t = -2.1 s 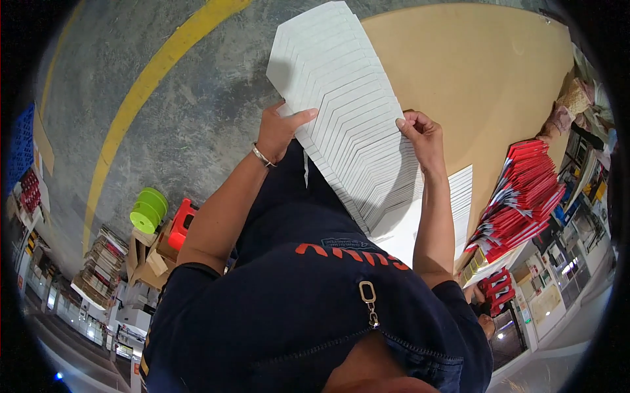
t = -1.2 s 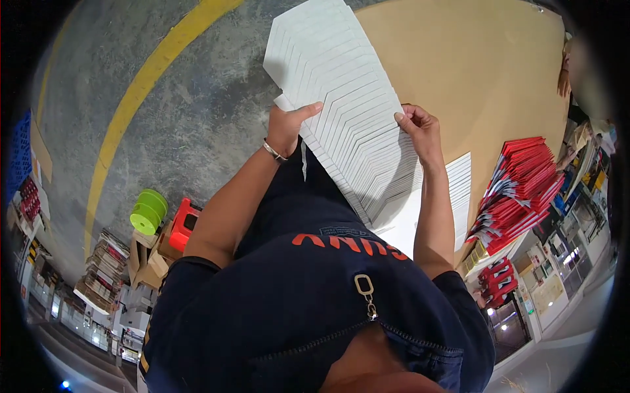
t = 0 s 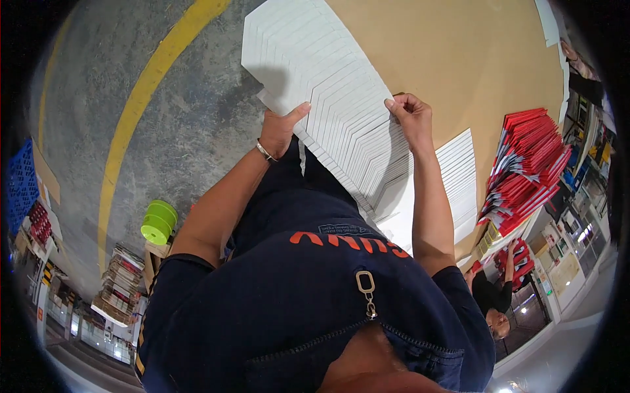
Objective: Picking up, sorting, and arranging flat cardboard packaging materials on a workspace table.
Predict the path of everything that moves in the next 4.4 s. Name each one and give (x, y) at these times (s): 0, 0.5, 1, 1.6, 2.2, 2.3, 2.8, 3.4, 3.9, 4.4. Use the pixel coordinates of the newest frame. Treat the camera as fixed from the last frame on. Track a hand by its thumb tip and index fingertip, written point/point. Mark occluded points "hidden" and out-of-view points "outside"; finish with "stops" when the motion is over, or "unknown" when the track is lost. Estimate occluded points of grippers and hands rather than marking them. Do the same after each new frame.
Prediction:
fanned stack of white cardboard blanks: (335, 113) (336, 119) (336, 120) (335, 121) (340, 122) (343, 121) (351, 126) (361, 148) (378, 158) (383, 176)
left hand: (308, 107)/(303, 92) (317, 121)/(315, 110) (316, 119)/(314, 107) (326, 124)/(321, 107) (325, 120)/(296, 101) (324, 118)/(293, 99) (325, 114)/(294, 96) (332, 125)/(269, 104) (333, 153)/(342, 132) (329, 171)/(357, 151)
right hand: (387, 102)/(391, 106) (393, 111)/(395, 113) (394, 113)/(394, 113) (393, 117)/(396, 114) (397, 116)/(396, 117) (397, 113)/(397, 114) (398, 107)/(398, 106) (420, 119)/(414, 116) (422, 129)/(415, 128) (461, 180)/(475, 169)

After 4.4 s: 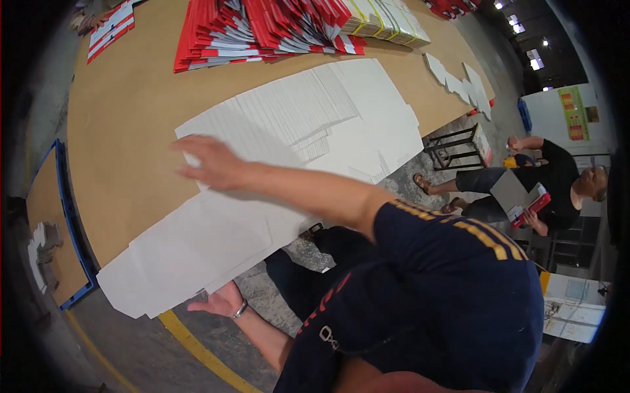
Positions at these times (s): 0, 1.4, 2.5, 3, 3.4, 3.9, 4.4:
fanned stack of white cardboard blanks: (231, 231) (226, 227) (213, 230) (215, 231) (216, 234) (223, 231) (230, 230)
left hand: (189, 303)/(192, 265) (251, 264)/(229, 266) (224, 261)/(214, 261) (212, 267)/(204, 265) (203, 271)/(195, 263) stops
right hand: (180, 173)/(174, 148) (327, 165)/(319, 139) (330, 163)/(321, 137) (331, 161)/(322, 137) (334, 158)/(324, 136) stops

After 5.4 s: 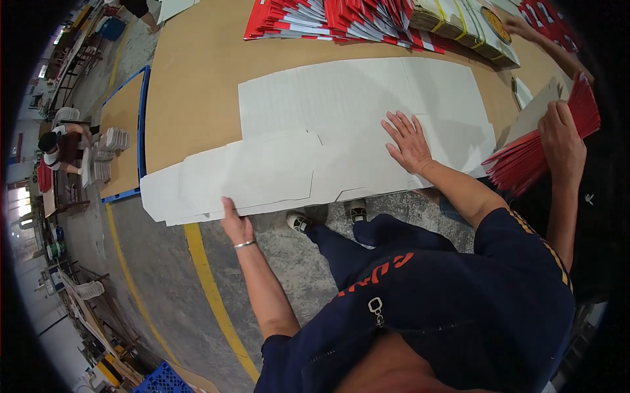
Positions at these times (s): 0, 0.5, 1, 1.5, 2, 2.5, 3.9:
fanned stack of white cardboard blanks: (264, 175) (260, 175) (244, 184) (232, 186) (225, 187) (222, 184) (230, 183)
left hand: (223, 196)/(225, 190) (225, 196)/(230, 194) (206, 215)/(210, 204) (201, 218)/(209, 216) (204, 203)/(209, 201) (206, 202)/(209, 200) (214, 198)/(221, 199)
right hand: (391, 146)/(386, 122) (393, 145)/(386, 122) (360, 120)/(352, 99) (207, 159)/(215, 156) (212, 158)/(217, 157) (212, 159)/(217, 157) (233, 147)/(236, 144)

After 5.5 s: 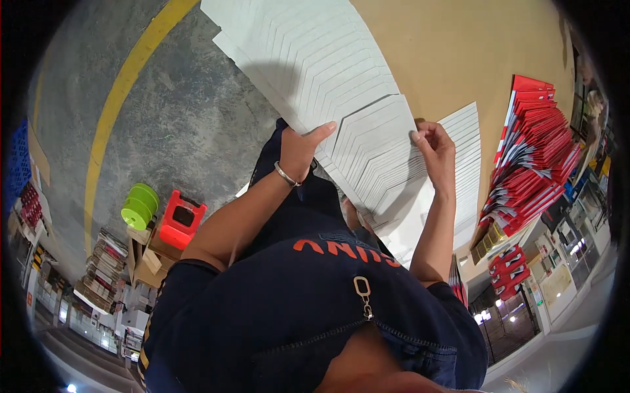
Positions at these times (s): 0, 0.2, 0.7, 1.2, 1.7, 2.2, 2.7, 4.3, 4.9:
fanned stack of white cardboard blanks: (352, 128) (352, 127) (358, 131) (357, 129) (361, 135) (362, 141) (363, 143) (377, 171) (387, 167)
left hand: (333, 127)/(325, 113) (333, 128)/(325, 114) (332, 127)/(322, 116) (332, 126)/(322, 115) (335, 132)/(329, 120) (341, 142)/(334, 130) (345, 148)/(338, 134) (350, 145)/(341, 130) (355, 140)/(327, 122)
right hand: (415, 133)/(418, 126) (414, 136)/(415, 137) (407, 127)/(409, 133) (408, 127)/(410, 132) (412, 138)/(413, 137) (411, 142)/(415, 136) (413, 147)/(417, 140) (415, 149)/(418, 149) (430, 144)/(426, 140)

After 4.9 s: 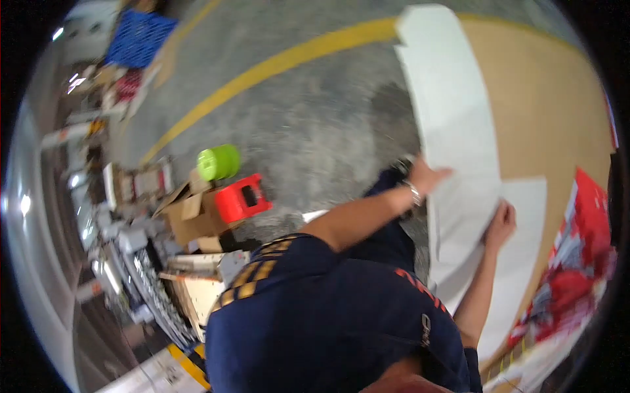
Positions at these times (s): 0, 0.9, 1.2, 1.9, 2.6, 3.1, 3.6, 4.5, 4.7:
fanned stack of white cardboard blanks: (465, 211) (461, 210) (462, 217) (459, 222) (471, 224) (461, 242) (463, 253) (476, 262) (467, 249)
left hand: (450, 172)/(433, 155) (447, 188)/(451, 189) (450, 190)/(452, 197) (428, 169)/(449, 183) (447, 239)/(449, 226) (449, 238)/(455, 223) (453, 247)/(460, 232) (448, 276)/(452, 263) (453, 244)/(456, 234)
right hand: (503, 202)/(500, 202) (503, 201)/(498, 201) (497, 202)/(494, 201) (491, 293)/(507, 296) (453, 316)/(471, 319) unknown

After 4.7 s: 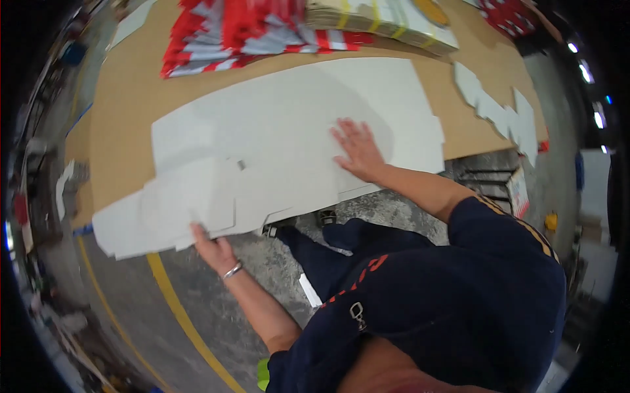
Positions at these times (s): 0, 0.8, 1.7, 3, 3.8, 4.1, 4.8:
fanned stack of white cardboard blanks: (212, 196) (195, 202) (214, 202) (183, 215) (192, 210) (192, 211) (195, 206)
left hand: (197, 222)/(197, 216) (208, 222)/(199, 224) (194, 224)/(193, 220) (173, 250)/(180, 236) (171, 234)/(172, 233) (170, 233)/(173, 232) (175, 228)/(178, 227)

